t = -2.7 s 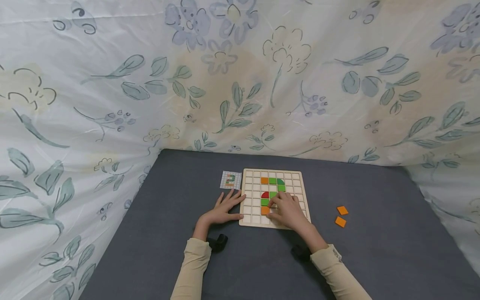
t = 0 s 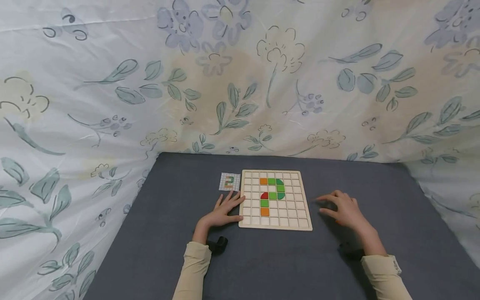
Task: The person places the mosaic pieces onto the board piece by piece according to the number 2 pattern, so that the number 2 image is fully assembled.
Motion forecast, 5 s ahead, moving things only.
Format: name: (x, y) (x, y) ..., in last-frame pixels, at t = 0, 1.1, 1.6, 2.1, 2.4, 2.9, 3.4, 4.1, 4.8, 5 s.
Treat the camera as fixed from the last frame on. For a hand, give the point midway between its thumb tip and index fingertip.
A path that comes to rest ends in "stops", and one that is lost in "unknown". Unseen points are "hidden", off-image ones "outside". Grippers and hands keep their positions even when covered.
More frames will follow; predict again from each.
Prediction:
orange square tile: (342, 208) (342, 208) (342, 206) (337, 205) (332, 204) (319, 204) (309, 206) (296, 206) (281, 210) (278, 210)
right hand: (321, 206) (345, 208) (346, 209) (342, 207) (337, 206) (325, 207) (313, 208) (300, 209) (284, 212) (281, 212)

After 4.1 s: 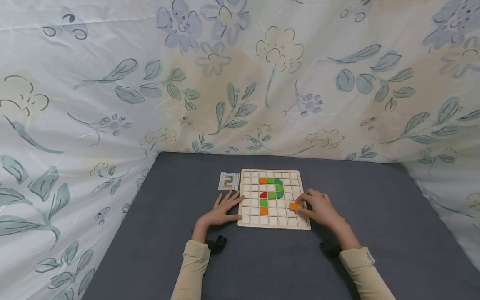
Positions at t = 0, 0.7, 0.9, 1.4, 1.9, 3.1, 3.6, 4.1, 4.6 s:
orange square tile: (294, 206) (279, 209) (277, 210) (272, 211) stops
right hand: (298, 208) (282, 211) (280, 212) (276, 213) (278, 213) (304, 214) (315, 213) (323, 215) (333, 219)

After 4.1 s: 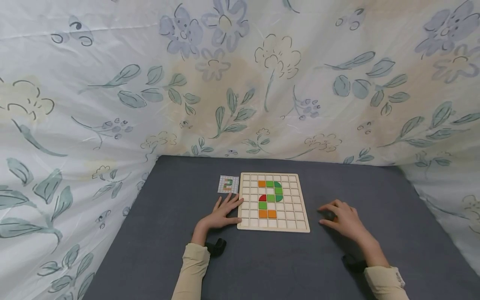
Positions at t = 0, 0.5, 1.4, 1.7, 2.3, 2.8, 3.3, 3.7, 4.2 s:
orange square tile: (337, 222) (337, 222) (337, 220) (332, 218) (316, 214) (304, 213) (294, 213) (289, 214) (283, 214)
right hand: (322, 217) (332, 221) (342, 223) (337, 221) (320, 216) (308, 215) (298, 215) (293, 216) (286, 217)

